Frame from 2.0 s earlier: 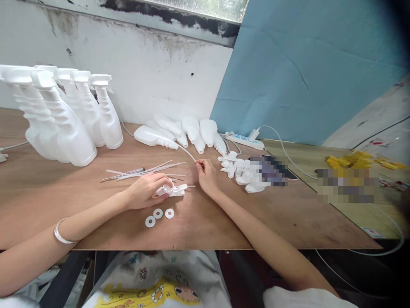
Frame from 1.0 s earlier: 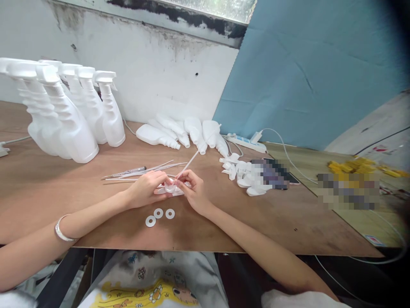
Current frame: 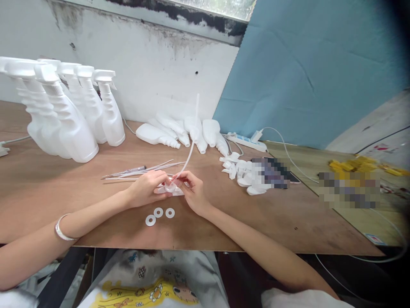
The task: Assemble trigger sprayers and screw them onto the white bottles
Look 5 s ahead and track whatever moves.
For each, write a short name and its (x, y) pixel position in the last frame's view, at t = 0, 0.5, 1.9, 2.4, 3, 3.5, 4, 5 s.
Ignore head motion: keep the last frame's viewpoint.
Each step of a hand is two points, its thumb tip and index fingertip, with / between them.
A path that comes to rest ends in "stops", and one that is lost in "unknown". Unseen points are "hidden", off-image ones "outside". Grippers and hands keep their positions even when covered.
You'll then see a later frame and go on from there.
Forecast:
thin white dip tube: (193, 141) (185, 145) (157, 141) (164, 138) (165, 142) (168, 142) (166, 153) (170, 151)
right hand: (176, 180)/(175, 180) (175, 183)/(173, 182) (172, 180)/(174, 187) (173, 182)/(173, 186) (202, 154)/(203, 149) (214, 135)/(219, 134) (214, 129)/(215, 130) outside/(145, 22)

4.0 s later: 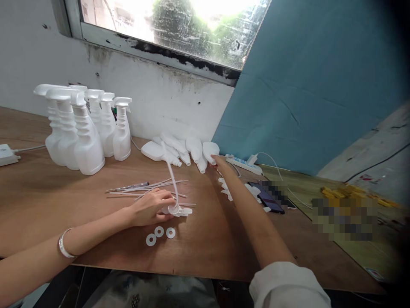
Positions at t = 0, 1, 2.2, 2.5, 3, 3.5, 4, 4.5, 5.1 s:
white trigger sprayer head: (177, 210) (176, 209) (160, 191) (157, 194) (158, 194) (161, 192) (161, 195) (160, 196) (160, 198)
white plastic bottle: (211, 151) (206, 29) (228, 175) (215, 185) (215, 187) (218, 186) stops
left hand: (172, 215)/(175, 209) (171, 215)/(174, 207) (167, 182)/(169, 182) (166, 180)/(166, 189) (168, 181)/(167, 185) (170, 185)/(170, 185) (171, 186)/(174, 192) (173, 193)/(175, 191) (173, 190)/(175, 197)
right hand: (214, 151)/(215, 152) (173, 79)/(181, 93) (189, 182)/(190, 174) (179, 189)/(178, 185) (180, 191)/(181, 190) stops

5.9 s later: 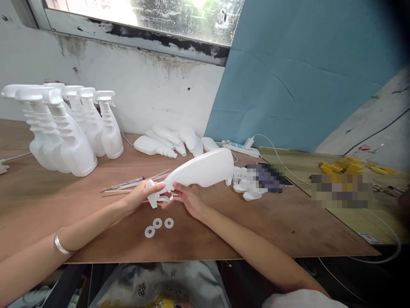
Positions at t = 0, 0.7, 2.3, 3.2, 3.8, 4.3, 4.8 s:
white trigger sprayer head: (154, 192) (153, 192) (155, 201) (131, 222) (141, 232) (143, 225) (85, 71)
white plastic bottle: (204, 169) (202, 169) (192, 173) (178, 180) (172, 181) (171, 182) (113, 132)
left hand: (167, 185)/(170, 194) (171, 192)/(169, 193) (158, 188)/(162, 183) unknown
right hand: (174, 184)/(174, 182) (176, 183)/(174, 180) (177, 181)/(174, 182) (167, 205)/(160, 189) (168, 203)/(162, 194) (168, 200)/(161, 196) (169, 195)/(161, 191)

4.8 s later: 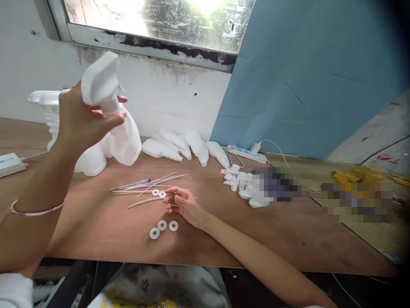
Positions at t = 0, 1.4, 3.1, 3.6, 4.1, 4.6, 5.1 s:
white trigger sprayer head: (102, 80) (98, 105) (93, 106) stops
white plastic bottle: (123, 135) (106, 150) (111, 152) stops
white trigger sprayer head: (227, 172) (227, 172) hidden (227, 170) (212, 171) (185, 186) (183, 189)
left hand: (120, 114)/(117, 97) (106, 111)/(93, 100) unknown
right hand: (175, 197)/(167, 194) (173, 201)/(164, 197) (223, 170)/(226, 164) (231, 171)/(230, 169) (216, 168)/(212, 167) (186, 185)/(182, 181) (183, 188)/(184, 178)

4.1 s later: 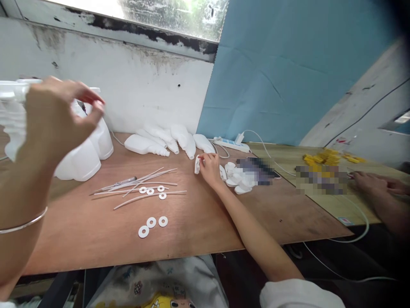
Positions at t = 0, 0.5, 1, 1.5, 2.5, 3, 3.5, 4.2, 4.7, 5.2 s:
white trigger sprayer head: (199, 163) (172, 181) (170, 184) (162, 197) (158, 202) stops
white ring gasket: (151, 222) (151, 222) (154, 215) (142, 216) (155, 197) hidden hidden hidden hidden hidden
left hand: (114, 116)/(114, 111) (160, 221)/(160, 213) (157, 221)/(153, 214) (145, 219)/(146, 217) (159, 199)/(151, 194) (159, 201)/(154, 199) (158, 209)/(157, 198) (158, 211)/(154, 204) (157, 206)/(155, 203) (157, 205)/(153, 203)
right hand: (203, 160)/(199, 159) (173, 180)/(169, 176) (171, 183)/(172, 173) (161, 204)/(161, 189) (157, 212)/(155, 196) (156, 213)/(157, 202) (157, 214)/(158, 206) (159, 207)/(161, 204) stops

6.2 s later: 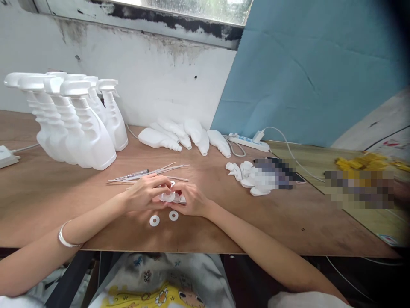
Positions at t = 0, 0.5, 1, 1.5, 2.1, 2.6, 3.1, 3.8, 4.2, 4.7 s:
thin white dip tube: hidden hidden (153, 186) (148, 182) (141, 151) (153, 155) (164, 158) (145, 139) stops
left hand: (169, 201)/(169, 196) (169, 200)/(170, 196) (156, 181)/(155, 182) (150, 183)/(147, 183) (144, 151)/(144, 148) (156, 163)/(151, 162) (157, 185)/(156, 183) (170, 185)/(164, 181) stops

